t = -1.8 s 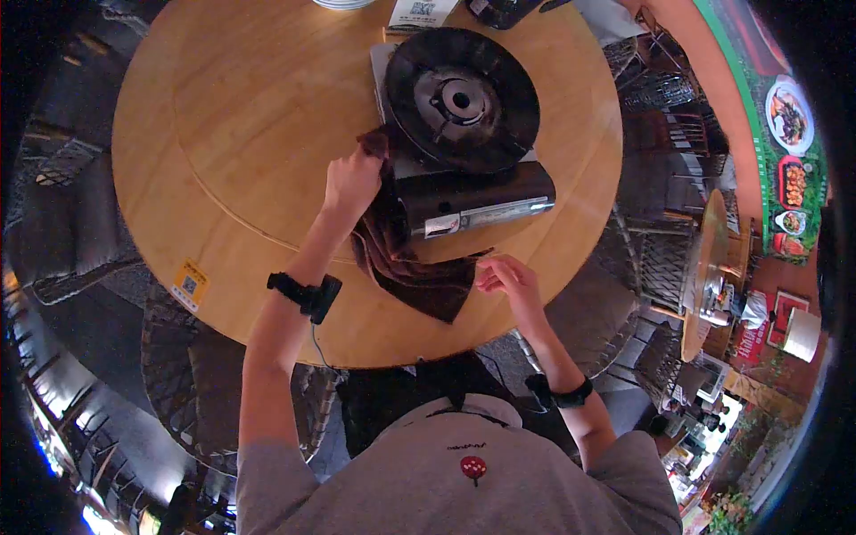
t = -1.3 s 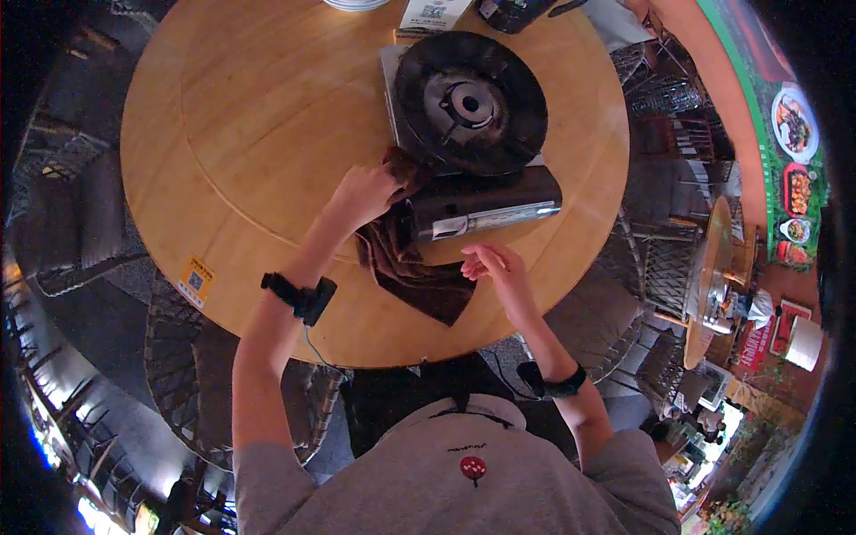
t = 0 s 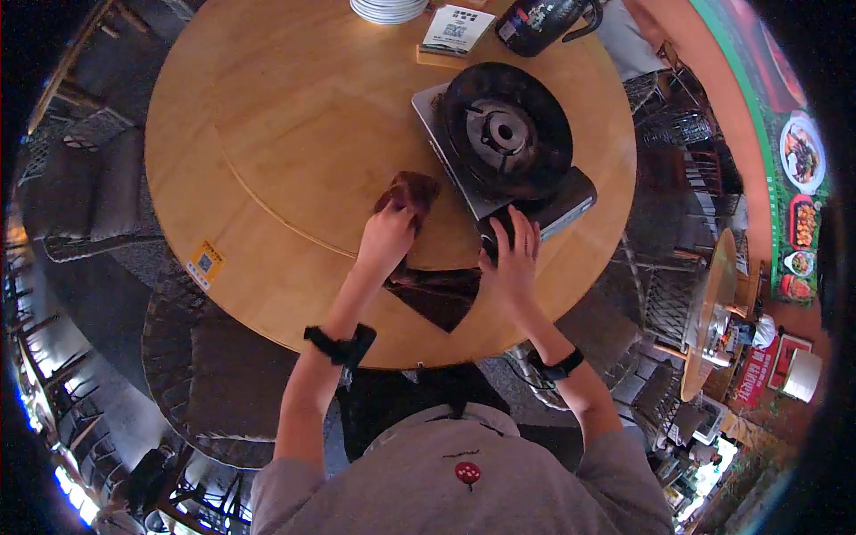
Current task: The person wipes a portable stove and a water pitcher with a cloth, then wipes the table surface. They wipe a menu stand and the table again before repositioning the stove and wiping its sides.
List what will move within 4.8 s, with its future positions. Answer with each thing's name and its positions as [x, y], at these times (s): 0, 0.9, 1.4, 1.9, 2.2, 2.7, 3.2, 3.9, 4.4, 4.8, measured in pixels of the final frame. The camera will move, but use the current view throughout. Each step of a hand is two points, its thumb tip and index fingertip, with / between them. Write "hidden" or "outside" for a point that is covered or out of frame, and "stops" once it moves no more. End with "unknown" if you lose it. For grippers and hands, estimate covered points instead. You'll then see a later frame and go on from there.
portable gas stove: [504, 147] [523, 159] [525, 158] [536, 153] [538, 144] [541, 138] [539, 136] [539, 136] [523, 167] [526, 170]
dark brown cloth: [423, 261] [442, 255] [433, 239] [432, 239] [434, 232] [440, 230] [439, 230] [429, 223] [435, 250] [431, 225]
left hand: [405, 226]/[411, 212] [472, 215]/[482, 202] [422, 159]/[428, 144] [438, 173]/[447, 163] [444, 158]/[453, 149] [443, 177]/[453, 173] [457, 154]/[468, 149] [401, 189]/[415, 175] [456, 222]/[466, 215] [438, 157]/[446, 148]
right hand: [484, 255]/[496, 220] [528, 256]/[570, 231] [530, 255]/[569, 228] [559, 249]/[591, 216] [567, 238]/[593, 204] [583, 226]/[604, 190] [563, 237]/[575, 221] [505, 181]/[499, 176] [519, 239]/[512, 229] [523, 244]/[515, 232]

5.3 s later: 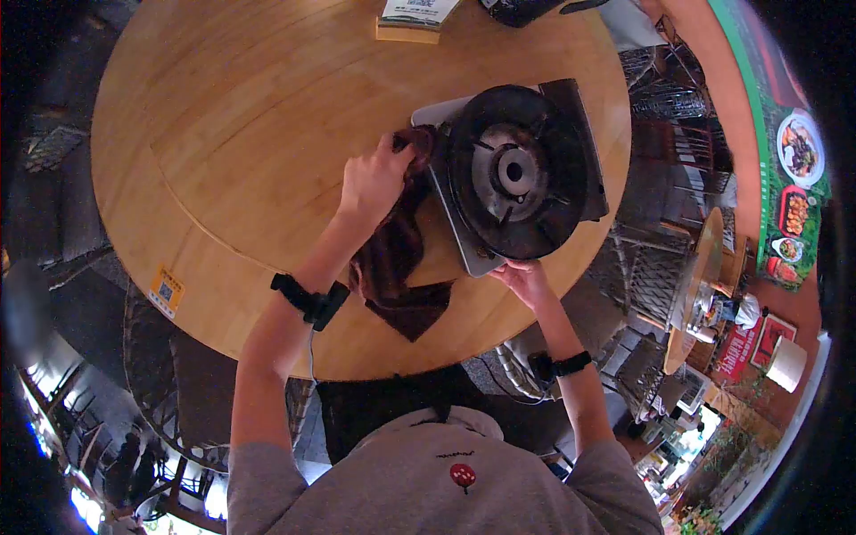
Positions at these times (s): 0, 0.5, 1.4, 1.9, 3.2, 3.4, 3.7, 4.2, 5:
portable gas stove: [511, 174] [514, 172] [527, 167] [523, 157] [504, 124] [517, 130] [536, 131] [526, 94] [522, 97]
dark brown cloth: [396, 245] [400, 246] [402, 235] [422, 261] [420, 279] [417, 263] [424, 229] [417, 234] [476, 309]
left hand: [397, 167]/[409, 152] [383, 183]/[394, 164] [405, 198]/[421, 181] [416, 234]/[417, 219] [426, 150]/[422, 158] [436, 130]/[432, 134] [449, 85]/[443, 93] [382, 136]/[385, 139] [482, 310]/[470, 292]
right hand: [510, 261]/[501, 244] [512, 260]/[510, 238] [543, 247]/[534, 229] [531, 240]/[524, 224] [596, 160]/[591, 155] [598, 181]/[596, 179] [592, 206]/[588, 209] [584, 171]/[586, 164] [474, 326]/[480, 291]

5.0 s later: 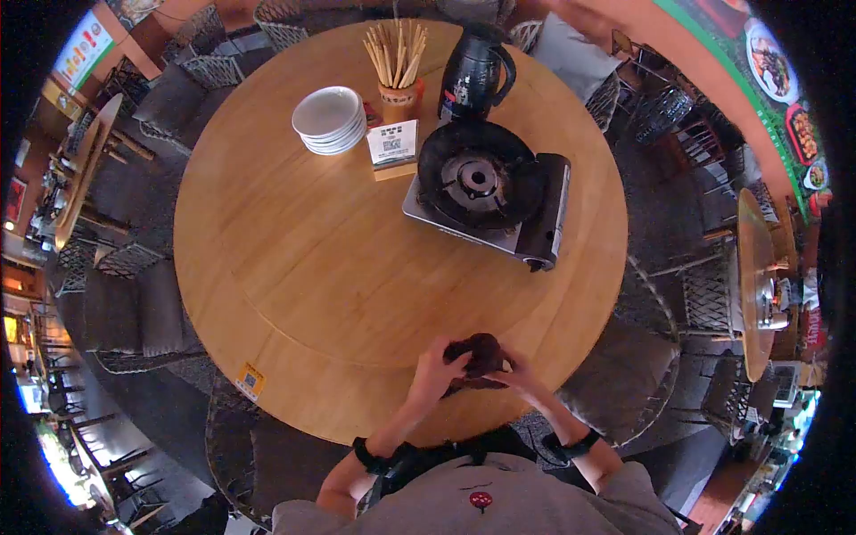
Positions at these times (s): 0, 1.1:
dark brown cloth: [476, 361] [506, 378]
left hand: [472, 357]/[464, 347] [430, 426]/[429, 421]
right hand: [482, 376]/[484, 350] [521, 362]/[526, 344]

